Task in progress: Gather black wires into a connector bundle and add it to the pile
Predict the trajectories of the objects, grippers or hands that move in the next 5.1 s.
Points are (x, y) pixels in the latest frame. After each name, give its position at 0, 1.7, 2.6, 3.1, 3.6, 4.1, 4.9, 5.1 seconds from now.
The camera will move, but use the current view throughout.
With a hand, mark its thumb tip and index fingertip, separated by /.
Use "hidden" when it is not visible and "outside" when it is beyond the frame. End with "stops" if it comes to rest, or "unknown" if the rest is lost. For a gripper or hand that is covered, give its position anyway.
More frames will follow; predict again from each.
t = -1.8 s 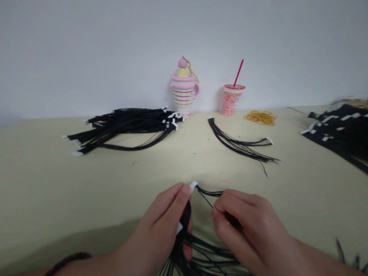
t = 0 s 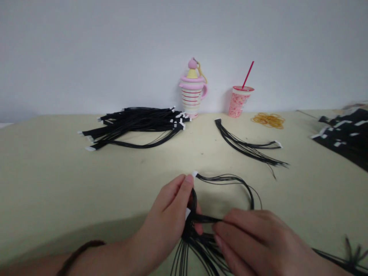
black wire bundle with white connectors: (199, 220) (205, 224) (204, 227) (203, 226) (203, 226) (202, 226) (207, 241) (207, 242)
left hand: (197, 176)/(200, 202) (199, 180)/(203, 205) (200, 181)/(200, 206) (199, 180)/(200, 203) (198, 179)/(198, 205) (198, 178)/(197, 203) (206, 191)/(207, 210) (205, 190)/(207, 209)
right hand: (225, 243)/(222, 258) (361, 145)/(310, 161) (244, 217)/(249, 234) (243, 220)/(248, 238) (242, 220)/(248, 238) (239, 217)/(247, 235) (225, 215)/(227, 229) (220, 211)/(225, 227)

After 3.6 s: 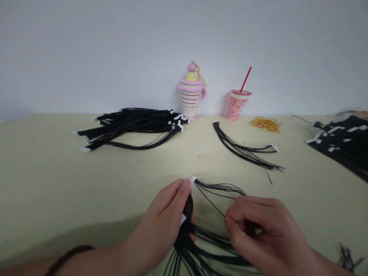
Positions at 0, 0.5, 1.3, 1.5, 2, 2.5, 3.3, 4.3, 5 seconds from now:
black wire bundle with white connectors: (198, 231) (197, 231) (202, 247) (202, 248) (198, 231) (197, 229) (196, 229) (198, 235) (197, 235)
left hand: (195, 182)/(193, 209) (194, 182)/(193, 207) (202, 195)/(203, 214) (201, 194)/(203, 213) (194, 182)/(191, 206) (193, 182)/(194, 203) (192, 182)/(193, 204) (194, 182)/(192, 208) (194, 184)/(195, 205)
right hand: (237, 225)/(243, 244) (235, 222)/(243, 241) (221, 220)/(223, 235) (216, 215)/(220, 232) (232, 195)/(227, 202) (232, 187)/(231, 191) (205, 242)/(202, 256) (250, 185)/(257, 204) (231, 219)/(244, 239)

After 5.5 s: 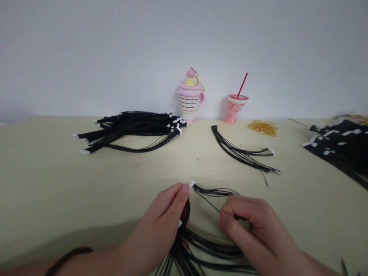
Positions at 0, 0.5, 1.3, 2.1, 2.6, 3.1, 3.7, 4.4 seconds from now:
black wire bundle with white connectors: (194, 238) (194, 239) (195, 248) (196, 248) (196, 249) (195, 250) (195, 251) (193, 237)
left hand: (191, 187)/(189, 209) (190, 188)/(190, 210) (192, 194)/(197, 209) (192, 195)/(195, 211) (193, 195)/(195, 215) (193, 195)/(198, 210) (194, 196)/(199, 208) (197, 187)/(197, 210)
right hand: (228, 221)/(236, 239) (227, 227)/(236, 243) (213, 220)/(218, 237) (214, 217)/(226, 236) (213, 212)/(221, 232) (212, 215)/(220, 233) (210, 212)/(219, 232) (225, 187)/(240, 182)

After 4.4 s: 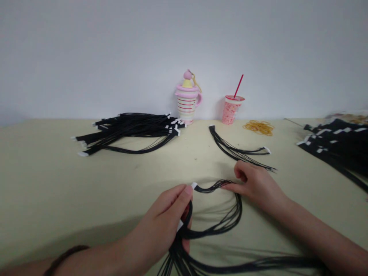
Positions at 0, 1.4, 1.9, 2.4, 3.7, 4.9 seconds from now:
black wire bundle with white connectors: (193, 235) (193, 227) (193, 225) (192, 231) (189, 197) (206, 247)
left hand: (196, 186)/(196, 208) (188, 187)/(192, 212) (188, 189)/(193, 214) (191, 192)/(195, 214) (188, 187)/(188, 186) (198, 183)/(196, 201)
right hand: (223, 186)/(238, 180) (193, 247)/(205, 265) (197, 247)/(196, 261) (195, 244)/(196, 264) (199, 233)/(198, 229) (319, 132)/(301, 130)

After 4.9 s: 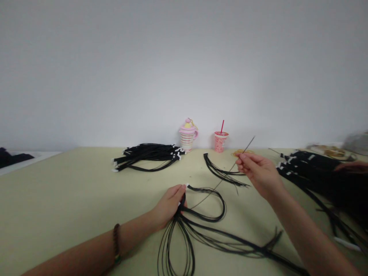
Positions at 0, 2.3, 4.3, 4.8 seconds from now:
black wire bundle with white connectors: (189, 218) (184, 206) (186, 203) (188, 203)
right hand: (240, 155)/(237, 154) (201, 210)/(208, 216) (196, 203)/(203, 210) (196, 206)/(203, 212)

